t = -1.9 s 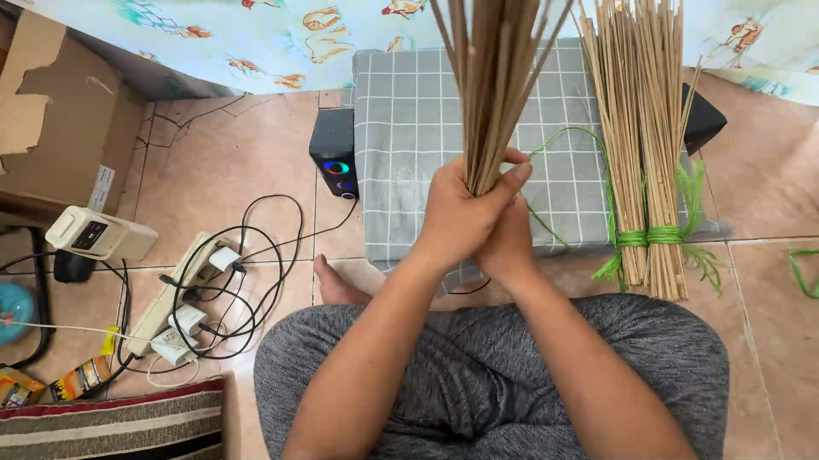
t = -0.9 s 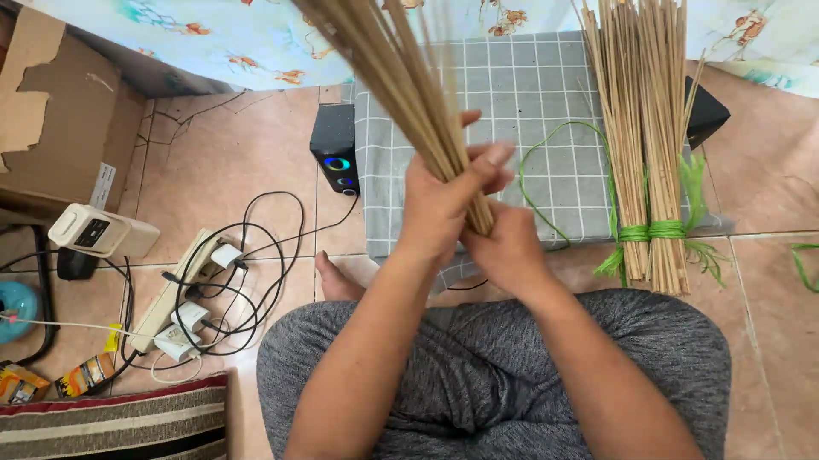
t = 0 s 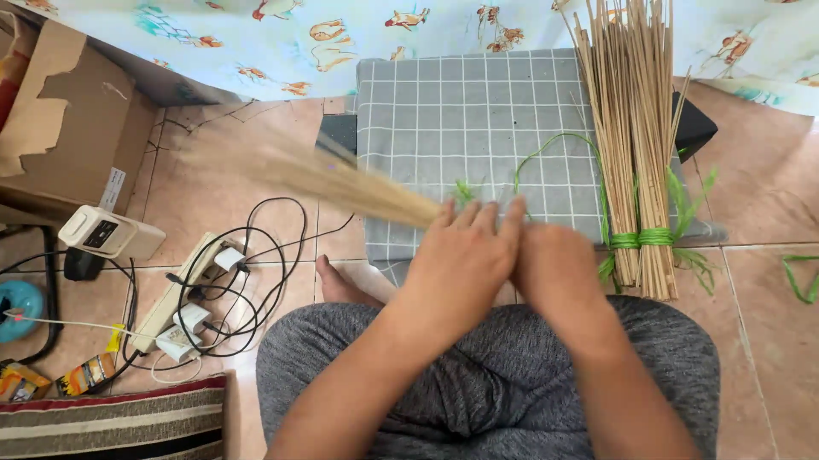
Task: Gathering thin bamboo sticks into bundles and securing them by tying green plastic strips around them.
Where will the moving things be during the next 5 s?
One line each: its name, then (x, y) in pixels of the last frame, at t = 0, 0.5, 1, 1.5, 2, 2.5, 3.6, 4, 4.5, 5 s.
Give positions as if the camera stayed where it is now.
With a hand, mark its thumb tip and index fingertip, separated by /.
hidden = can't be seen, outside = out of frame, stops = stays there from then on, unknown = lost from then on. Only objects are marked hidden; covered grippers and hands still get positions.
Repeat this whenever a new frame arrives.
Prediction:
bundle of thin bamboo sticks: (377, 198) (371, 243) (385, 239) (406, 253) (301, 210) (327, 258) (281, 274) (305, 283) (299, 228) (282, 223)
green plastic strip: (544, 147) (544, 147) (527, 185) (485, 202) (494, 228) (535, 283) (500, 299) (518, 307) (513, 297) (506, 240)
left hand: (495, 250)/(517, 191) (462, 238)/(468, 237) (459, 235)/(470, 231) (484, 241)/(491, 199) (464, 212)/(458, 218) (491, 275)/(492, 263) (448, 273)/(455, 293) (464, 289)/(468, 303) (463, 268)/(465, 279) (456, 221)/(463, 226)
right hand: (518, 246)/(527, 247) (531, 257)/(524, 228) (547, 190)/(552, 181) (499, 223)/(515, 192) (528, 298)/(523, 281) (516, 290)/(503, 278) (510, 364)/(495, 356) (528, 312)/(508, 296) (522, 271)/(522, 267) (524, 250)/(521, 240)

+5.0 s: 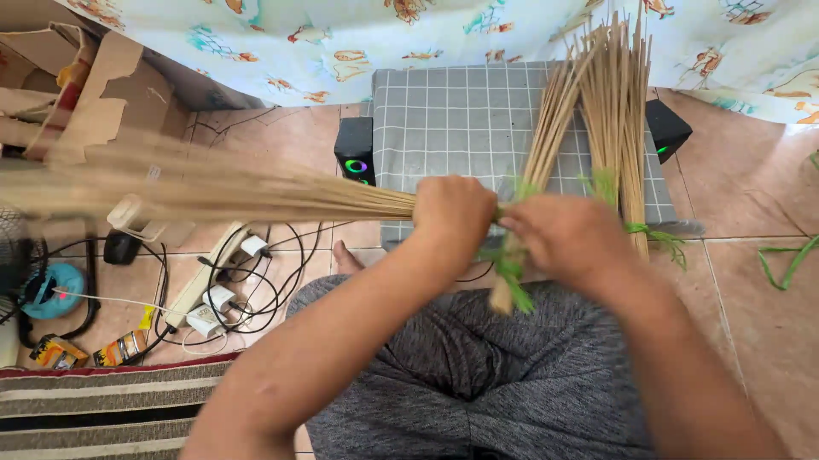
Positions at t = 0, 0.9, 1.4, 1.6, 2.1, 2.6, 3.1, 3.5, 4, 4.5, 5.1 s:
bundle of thin bamboo sticks: (307, 198) (276, 171) (295, 225) (299, 240) (401, 340) (461, 316) (462, 310) (462, 320) (463, 305) (459, 300) (470, 299)
green plastic strip: (502, 212) (487, 178) (488, 211) (508, 248) (532, 233) (530, 211) (501, 203) (507, 235) (500, 212) (519, 215) (520, 215)
left hand: (459, 202)/(464, 207) (431, 175)/(434, 183) (461, 202)/(449, 200) (471, 232)/(459, 207) (519, 251)/(501, 236) (516, 196)/(505, 228) (491, 196)/(502, 209) (519, 216)/(523, 214) (471, 208)/(481, 196) (497, 193)/(480, 212) (516, 233)/(528, 221)
right hand: (517, 220)/(514, 214) (542, 196)/(517, 191) (503, 277)/(498, 277) (532, 262)/(530, 255) (555, 251)/(540, 263) (555, 187)/(545, 207) (553, 200)/(534, 183) (502, 216)/(490, 208) (512, 209)/(497, 205) (502, 215)/(497, 220) (529, 203)/(531, 202)

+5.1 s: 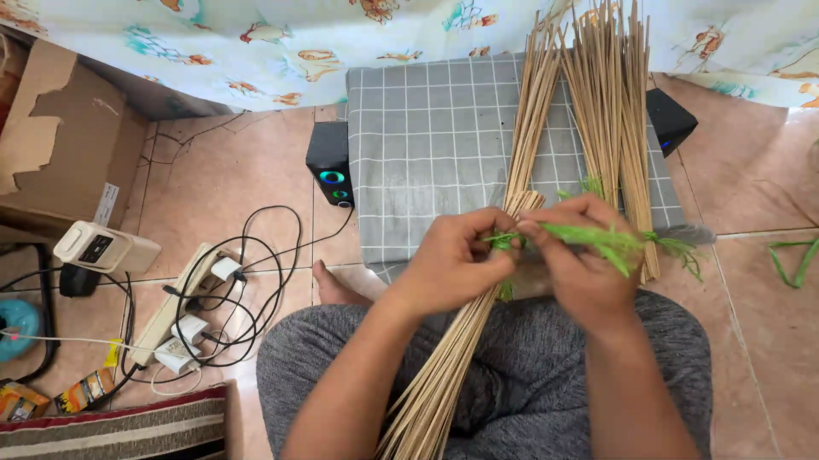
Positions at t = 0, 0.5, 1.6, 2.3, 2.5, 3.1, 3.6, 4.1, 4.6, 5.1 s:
bundle of thin bamboo sticks: (461, 335) (459, 335) (453, 328) (451, 330) (455, 329) (453, 329) (453, 330) (440, 327) (422, 314) (441, 314)
green plastic strip: (512, 238) (512, 230) (501, 233) (498, 234) (501, 236) (500, 236) (505, 238) (493, 234) (444, 207) (473, 217)
left hand: (508, 258)/(521, 244) (509, 233)/(513, 217) (485, 243)/(490, 246) (490, 243)/(495, 238) (497, 251)/(502, 241) (487, 239)/(495, 230) (488, 243)/(496, 235) (477, 232)/(486, 231) (433, 201)/(440, 195) (467, 211)/(475, 214)
right hand: (521, 223)/(524, 222) (525, 209)/(521, 211) (518, 231)/(573, 182) (511, 238)/(505, 249) (508, 244)/(521, 278) (519, 247)/(539, 288) (565, 233)/(558, 263) (565, 257)/(536, 252) (556, 270)/(539, 195) (473, 234)/(476, 192)

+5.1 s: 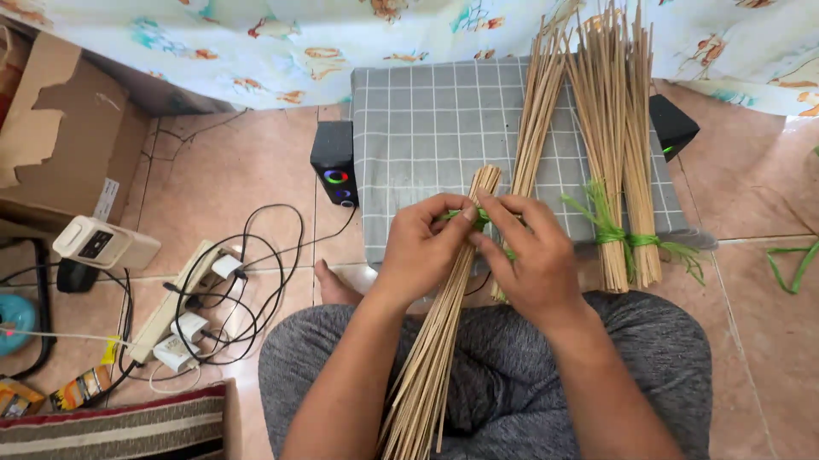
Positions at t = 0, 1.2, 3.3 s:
bundle of thin bamboo sticks: (444, 313) (483, 276) (561, 147)
green plastic strip: (476, 218) (528, 181) (615, 226)
left hand: (470, 212)/(479, 215) (502, 277)/(489, 235) unknown
right hand: (477, 235)/(480, 194) (542, 214)/(553, 179) (579, 256)/(571, 211)

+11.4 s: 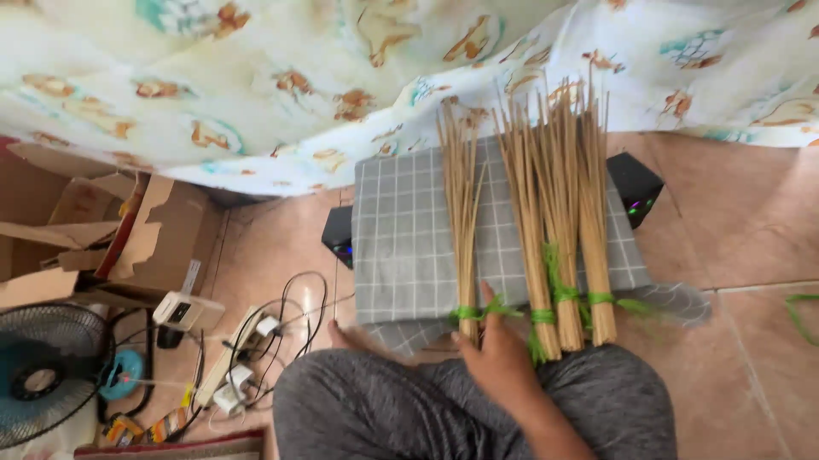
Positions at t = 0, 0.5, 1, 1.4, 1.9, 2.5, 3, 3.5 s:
bundle of thin bamboo sticks: (463, 230) (465, 247) (434, 250) (350, 224) (294, 217) (257, 233) (316, 232) (330, 242)
green plastic strip: (470, 313) (470, 326) (460, 333) (430, 328) (382, 306) (376, 298) (396, 314) (398, 320)
right hand: (459, 341)/(485, 288) (461, 349)/(485, 293) (463, 368)/(478, 292) (450, 356)/(451, 276) (409, 312)/(399, 290) (402, 334)/(395, 327) (416, 311)/(411, 305) (409, 334)/(412, 291)

